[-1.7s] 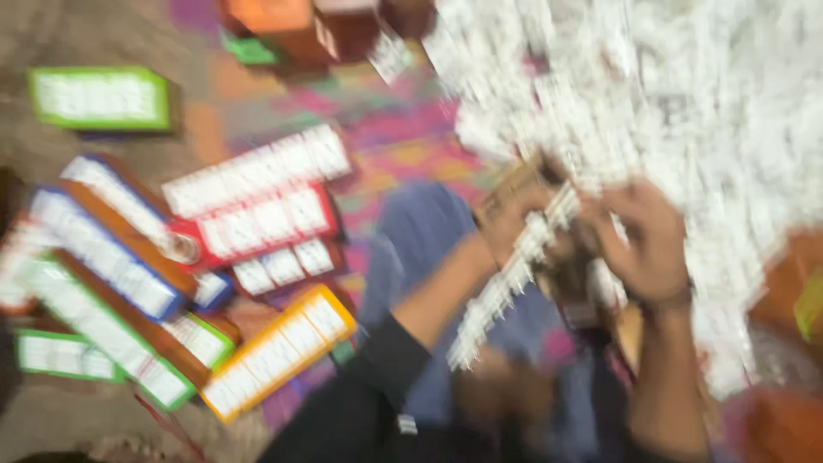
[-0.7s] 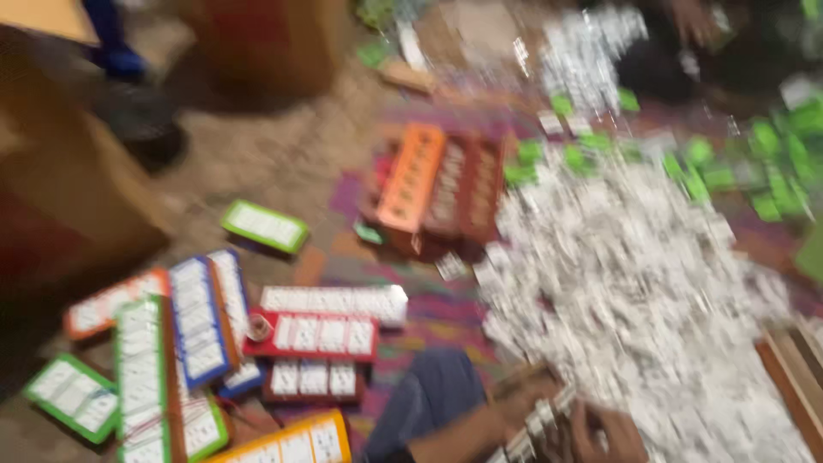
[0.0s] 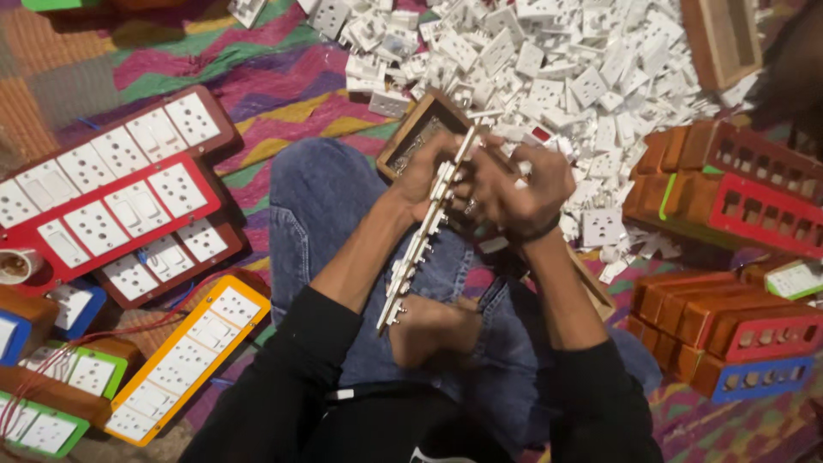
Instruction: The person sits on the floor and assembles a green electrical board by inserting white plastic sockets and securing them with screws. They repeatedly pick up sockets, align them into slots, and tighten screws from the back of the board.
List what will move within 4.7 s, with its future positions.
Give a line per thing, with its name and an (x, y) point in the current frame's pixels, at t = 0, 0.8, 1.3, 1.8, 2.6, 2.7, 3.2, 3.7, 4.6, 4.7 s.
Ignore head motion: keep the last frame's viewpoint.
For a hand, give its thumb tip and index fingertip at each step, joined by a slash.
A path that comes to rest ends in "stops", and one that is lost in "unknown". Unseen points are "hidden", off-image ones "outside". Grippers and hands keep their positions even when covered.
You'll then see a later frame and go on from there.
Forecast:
green electrical board with white sockets: (430, 224) (429, 226) (430, 208) (455, 222) stops
left hand: (461, 134)/(491, 145) (459, 137)/(498, 138) (441, 150)/(444, 114) (476, 198)/(470, 144) (480, 202)/(470, 146) (478, 202)/(470, 144) (483, 202)/(474, 143) (470, 198)/(461, 152) (468, 200)/(453, 152) (473, 200)/(460, 151)
right hand: (495, 155)/(493, 143) (506, 128)/(511, 125) (420, 143)/(433, 115) (521, 210)/(523, 200) (489, 196)/(492, 194) (489, 199)/(494, 196) (491, 203)/(495, 199) (482, 211)/(490, 200) (477, 208)/(483, 205) (483, 210)/(493, 203)

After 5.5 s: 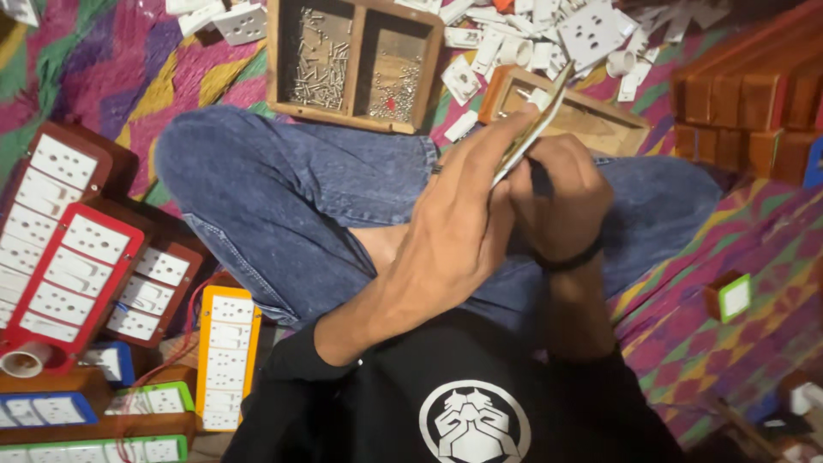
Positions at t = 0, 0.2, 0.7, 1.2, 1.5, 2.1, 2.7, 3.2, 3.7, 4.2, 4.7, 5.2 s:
green electrical board with white sockets: (525, 139) (557, 153) (592, 182) (476, 144) (385, 132) (321, 143) (330, 162) (350, 195) (353, 194) (350, 197) (346, 202) (345, 195)
left hand: (496, 187)/(510, 123) (526, 204)/(547, 149) (563, 236)/(615, 189) (472, 130)/(460, 70) (372, 115)/(330, 61) (305, 119)/(260, 82) (303, 124)/(312, 64) (337, 137)/(370, 80) (343, 135)/(372, 82) (340, 124)/(368, 86) (335, 126)/(364, 88) (334, 121)/(356, 110)
right hand: (517, 156)/(528, 145) (528, 171)/(537, 162) (566, 187)/(545, 203) (480, 143)/(507, 112) (399, 119)/(405, 92) (335, 124)/(327, 103) (380, 50)/(382, 47) (368, 137)/(366, 128) (373, 140)/(365, 128) (375, 159)/(361, 123) (383, 146)/(368, 120) (365, 142)/(364, 117)

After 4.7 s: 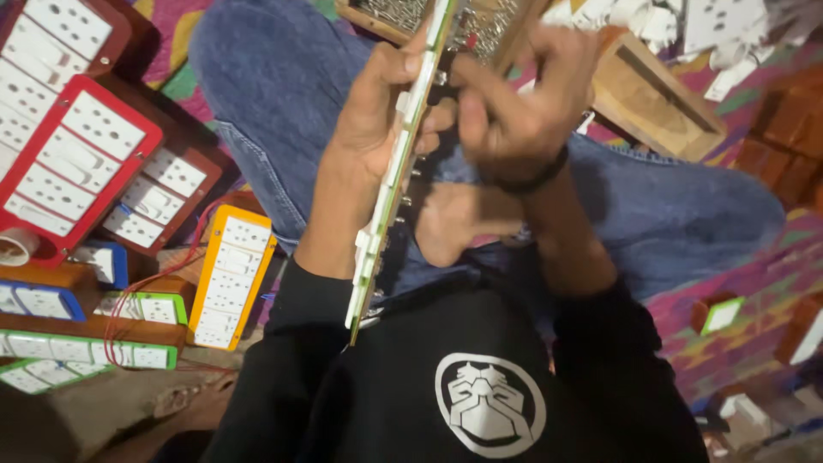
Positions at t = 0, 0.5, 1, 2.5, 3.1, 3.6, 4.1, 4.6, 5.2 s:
green electrical board with white sockets: (403, 152) (402, 144) (405, 144) (479, 113) (444, 113) (438, 117) (463, 110) (483, 118) (605, 144)
left hand: (417, 62)/(455, 20) (414, 53)/(438, 44) (410, 53)/(447, 11) (505, 22)/(504, 1) (433, 4)/(459, 31) (426, 15)/(451, 41) (455, 33)/(452, 27) (481, 56)/(453, 25) (596, 152)/(616, 113)
right hand: (473, 102)/(465, 66) (457, 94)/(459, 61) (469, 117)/(478, 65) (544, 70)/(602, 6) (526, 68)/(596, 17) (522, 72)/(565, 40) (531, 60)/(549, 63) (522, 77)/(533, 71) (556, 204)/(611, 98)

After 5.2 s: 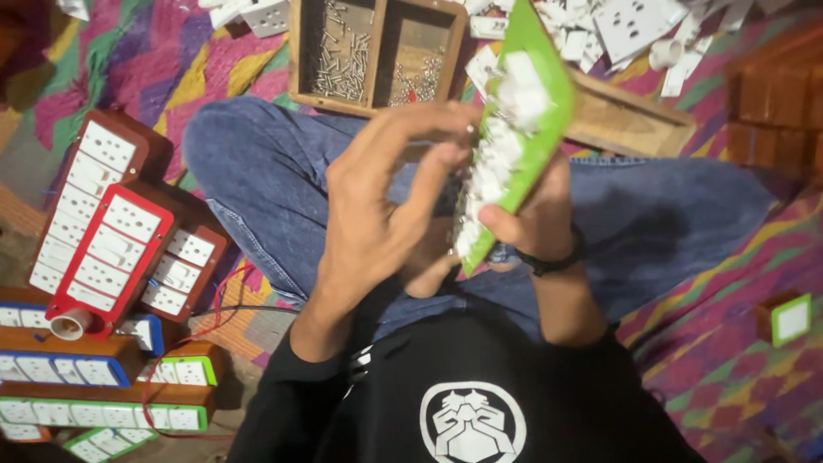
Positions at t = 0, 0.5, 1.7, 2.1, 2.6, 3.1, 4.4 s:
green electrical board with white sockets: (509, 149) (544, 164) (533, 153) (526, 154) (526, 153) (486, 175) (444, 248)
left hand: (451, 154)/(454, 118) (523, 161)/(516, 146) (508, 151)/(494, 137) (496, 157)/(488, 136) (490, 157)/(483, 139) (454, 166)/(442, 145) (423, 233)/(434, 222)
right hand: (476, 211)/(508, 109) (552, 229)/(514, 137) (569, 188)/(496, 145) (564, 184)/(489, 137) (565, 190)/(495, 140) (502, 250)/(501, 163) (439, 282)/(463, 225)

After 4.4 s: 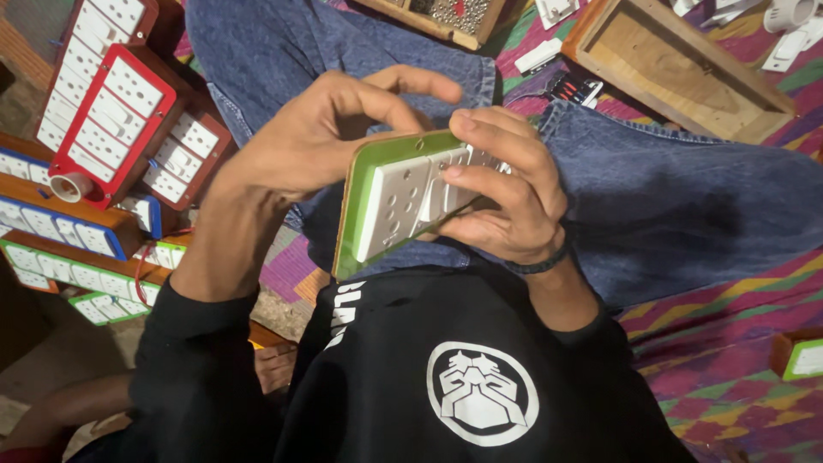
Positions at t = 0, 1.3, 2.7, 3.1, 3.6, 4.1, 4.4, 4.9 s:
green electrical board with white sockets: (431, 190) (409, 128) (493, 182) (526, 246) (429, 271) (399, 261) (411, 282) (404, 308)
left hand: (410, 167)/(427, 157) (435, 146)/(410, 116) (495, 230)/(485, 149) (483, 179)/(506, 198) (434, 233)/(442, 232) (411, 233)/(389, 189) (402, 260)/(386, 218) (371, 331)/(323, 287)
right hand: (417, 228)/(456, 167) (462, 141)/(492, 111) (519, 187)/(561, 173) (526, 232)/(565, 200) (477, 244)/(495, 217) (445, 237)/(459, 229) (448, 266)/(456, 250) (401, 342)/(405, 330)

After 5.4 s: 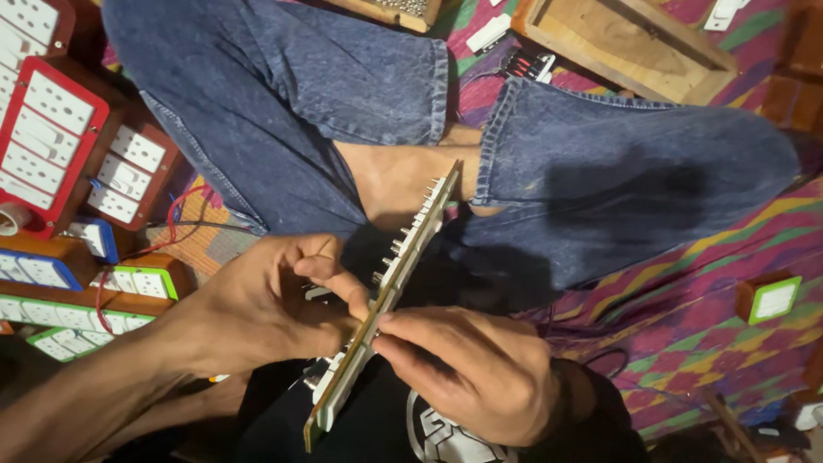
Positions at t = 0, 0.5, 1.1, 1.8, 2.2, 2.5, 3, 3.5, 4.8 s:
green electrical board with white sockets: (386, 296) (393, 298) (370, 281) (359, 273) (353, 274) (352, 270) (351, 272) (329, 264) (328, 259)
left hand: (343, 339)/(308, 288) (357, 320)/(301, 281) (327, 290)/(291, 251) (334, 270)/(283, 244) (300, 285)/(272, 258) (307, 280)/(277, 255) (323, 282)/(287, 254) (292, 315)/(263, 305) (298, 320)/(240, 320)
right hand: (379, 336)/(390, 314) (390, 345)/(407, 330) (384, 304)/(384, 286) (368, 308)/(361, 281) (345, 309)/(340, 285) (343, 298)/(342, 278) (351, 293)/(366, 266) (310, 300)/(301, 288) (334, 306)/(316, 289)

